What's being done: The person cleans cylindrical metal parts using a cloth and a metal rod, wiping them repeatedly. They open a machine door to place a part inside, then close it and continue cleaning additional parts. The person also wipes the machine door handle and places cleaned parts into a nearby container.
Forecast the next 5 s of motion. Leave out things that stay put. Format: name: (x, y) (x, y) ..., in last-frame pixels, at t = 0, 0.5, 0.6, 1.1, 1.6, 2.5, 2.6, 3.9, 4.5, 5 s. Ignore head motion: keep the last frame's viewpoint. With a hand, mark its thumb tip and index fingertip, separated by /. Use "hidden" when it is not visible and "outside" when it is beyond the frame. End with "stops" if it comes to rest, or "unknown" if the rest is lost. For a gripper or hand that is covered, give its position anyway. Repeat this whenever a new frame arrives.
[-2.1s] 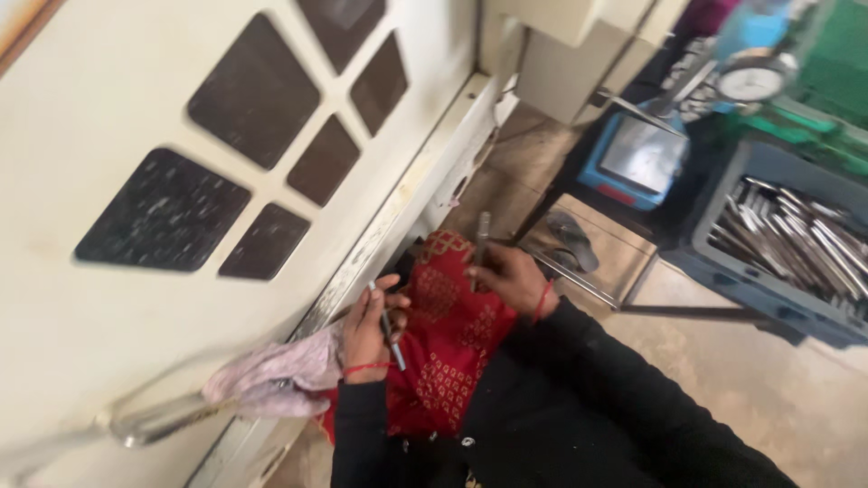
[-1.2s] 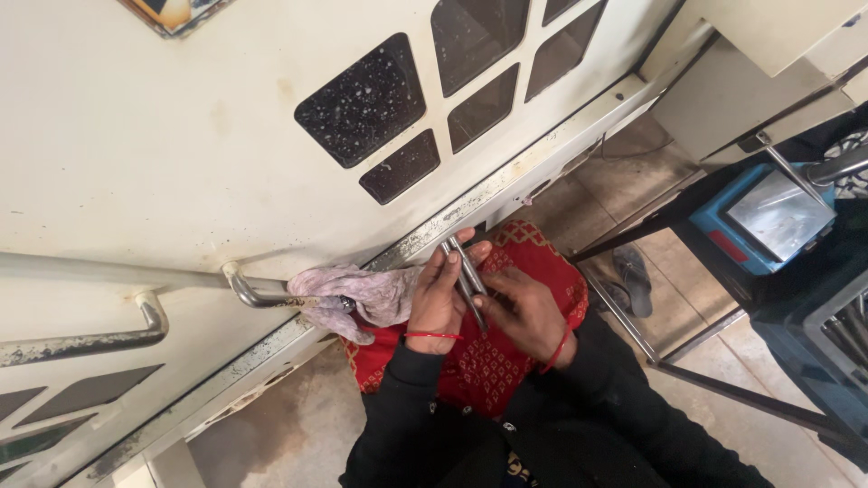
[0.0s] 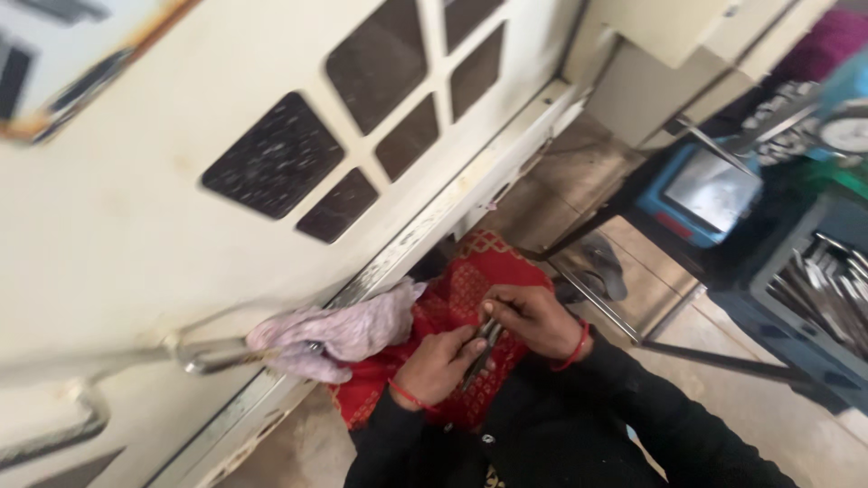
shiny steel rod: (477, 346) (490, 338) (508, 333) (699, 305) (445, 345) (423, 349) (427, 349) (421, 318) (433, 332) (446, 338)
shiny steel rod: (486, 348) (500, 336) (518, 332) (705, 312) (461, 350) (437, 350) (439, 352) (439, 307) (460, 310) (474, 316)
flat metal snap gauge: hidden hidden hidden hidden hidden (769, 214) (750, 217) (447, 325) (430, 342) (441, 338)
left hand: (479, 340)/(481, 345) (497, 336)/(505, 337) (505, 344)/(515, 337) (480, 329)/(498, 320) (449, 322)/(458, 321) (425, 326)/(432, 320) (428, 324)/(440, 319) (448, 322)/(444, 307) (410, 322)/(427, 317) (415, 315)/(438, 321)
right hand: (489, 307)/(483, 313) (506, 312)/(477, 323) (534, 305)/(509, 317) (704, 296)/(694, 289) (661, 266)/(660, 256) (788, 221)/(794, 220) (761, 223)/(767, 222) (469, 348)/(447, 310) (463, 339)/(451, 324) (462, 346)/(459, 332)

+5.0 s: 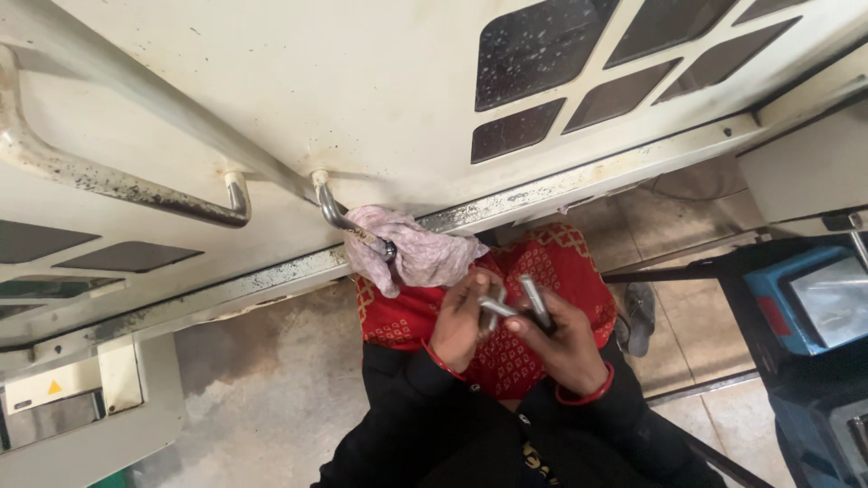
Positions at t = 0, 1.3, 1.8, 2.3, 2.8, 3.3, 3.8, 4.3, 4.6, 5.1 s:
shiny steel rod: (499, 309) (493, 306) (492, 315) (490, 328) (484, 335) (506, 303) (470, 312) (556, 332) outside outside
shiny steel rod: (536, 302) (507, 297) (518, 297) (514, 314) (511, 328) (512, 297) (499, 305) (570, 329) outside outside
flat metal snap gauge: (491, 306) (485, 318) (497, 322) (499, 321) (492, 325) (459, 307) (476, 314) (477, 326) (479, 330) (469, 327)
left hand: (478, 273)/(496, 290) (477, 281)/(493, 290) (493, 284)/(504, 306) (494, 286)/(500, 309) (495, 286)/(498, 314) (446, 272)/(460, 289) (469, 278)/(483, 298) (475, 289)/(486, 308) (482, 296)/(489, 315) (476, 294)/(480, 314)
right hand: (512, 324)/(513, 309) (511, 324)/(506, 299) (504, 333)/(501, 306) (487, 348)/(488, 324) (483, 356)/(484, 333) (503, 320)/(504, 296) (489, 330)/(487, 313) (551, 342)/(556, 323) outside outside

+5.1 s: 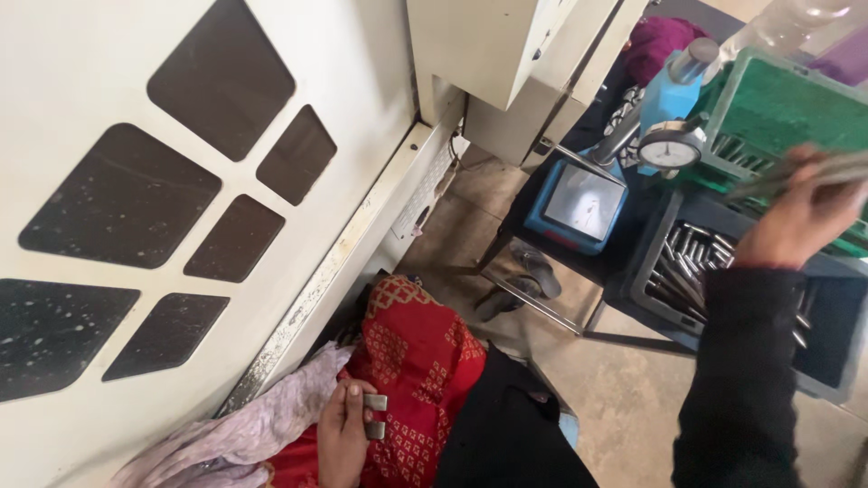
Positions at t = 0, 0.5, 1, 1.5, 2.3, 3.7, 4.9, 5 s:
flat metal snap gauge: (372, 416) (361, 417) (417, 382) (612, 238) hidden hidden hidden hidden
pale pink cloth: (244, 434) (244, 434) (244, 434) (244, 434) (236, 429) (311, 460) (559, 231) (474, 245)
left hand: (356, 384)/(374, 395) (342, 390)/(361, 396) (404, 364)/(414, 355) (362, 403)/(371, 386) (343, 438)/(338, 422) (436, 458)/(446, 444) (325, 420)/(343, 411) (327, 424)/(345, 414)
right hand: (783, 173)/(794, 163) (740, 116)/(751, 102) (478, 348)/(469, 327) (608, 232)/(611, 226) (328, 403)/(305, 372) (397, 410)/(362, 402) (556, 211)/(555, 196) (506, 214)/(506, 195)

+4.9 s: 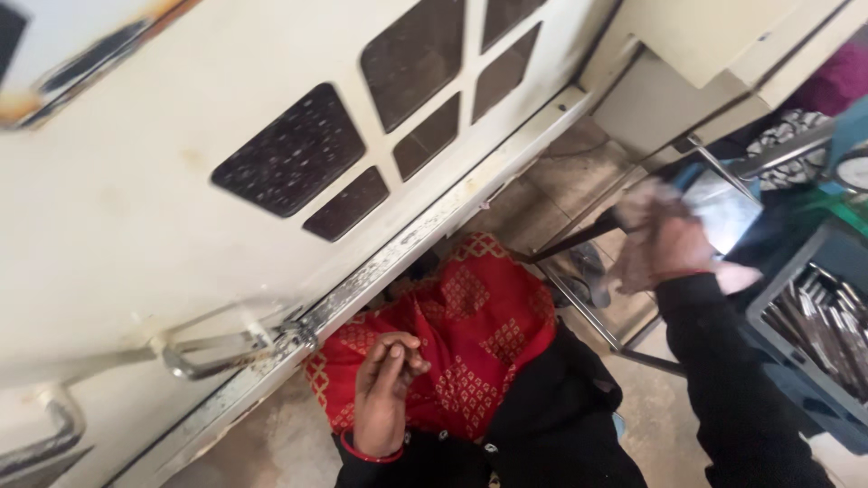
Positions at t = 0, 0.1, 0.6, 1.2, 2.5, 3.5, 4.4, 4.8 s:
pale pink cloth: (662, 237) (575, 226) (382, 283) (364, 270) (353, 352) (472, 242) (439, 237) (407, 344)
left hand: (397, 346)/(414, 344) (397, 350)/(414, 347) (414, 356)/(426, 346) (433, 367)/(433, 352) (408, 389)/(414, 374) (179, 429)/(164, 407) (295, 326)/(240, 331) (454, 340)/(442, 308)
right hand: (651, 219)/(654, 204) (602, 207)/(607, 189) (409, 281)/(400, 259) (396, 267)/(389, 231) (402, 333)/(369, 334) (495, 205)/(504, 179) (465, 217)/(460, 183) (440, 330)/(400, 296)

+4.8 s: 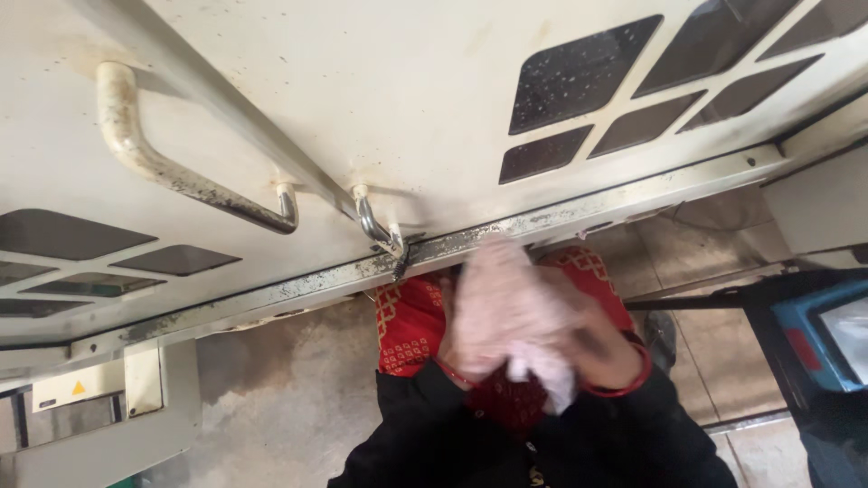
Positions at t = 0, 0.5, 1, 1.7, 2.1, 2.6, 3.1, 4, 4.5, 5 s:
pale pink cloth: (510, 314) (525, 348) (612, 369) (826, 331) (602, 358) (491, 334) (416, 341) (417, 258) (397, 244) (418, 270)
left hand: (524, 340)/(525, 306) (555, 433)/(571, 409) (497, 357)/(518, 394) (471, 329)/(483, 329) (506, 330)/(533, 294) (485, 347)/(474, 295) (446, 338)/(433, 298) (388, 305)/(371, 268) (378, 253)/(366, 228) (430, 344)/(425, 339)
right hand: (546, 317)/(519, 271) (527, 358)/(503, 329) (523, 371)/(523, 341) (753, 323)/(804, 306) (561, 457)/(543, 434) (531, 298)/(539, 248) (479, 306)/(474, 295) (428, 263)/(442, 192) (419, 267)/(409, 207) (469, 244)/(478, 207)

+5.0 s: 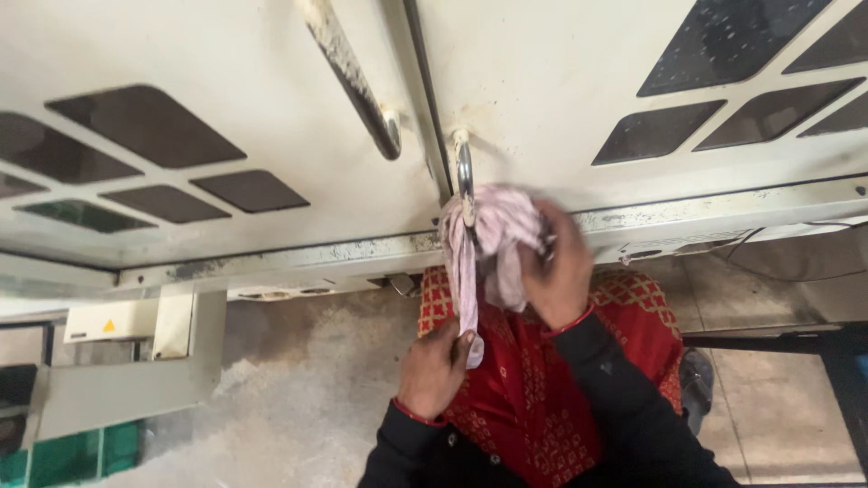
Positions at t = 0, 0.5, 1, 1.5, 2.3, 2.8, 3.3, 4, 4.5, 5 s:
pale pink cloth: (491, 244) (489, 255) (526, 252) (487, 253) stops
pair of dark steel rods: hidden hidden hidden hidden outside outside (552, 408) (489, 339) (479, 342) (486, 348)
left hand: (467, 337)/(461, 331) (446, 282)/(417, 249) (476, 296)/(466, 280) (482, 304)/(486, 291) (488, 343)/(498, 319) (512, 356)/(523, 330) (534, 359)/(571, 391) (479, 327)/(490, 321) (472, 331)/(480, 323) (482, 336)/(489, 328)
right hand: (523, 241)/(540, 204) (493, 274)/(522, 228) (462, 281)/(488, 223) (502, 313)/(507, 272) outside outside (537, 432)/(537, 417) (687, 476)/(693, 429) outside/(665, 454) (682, 487)/(666, 432)

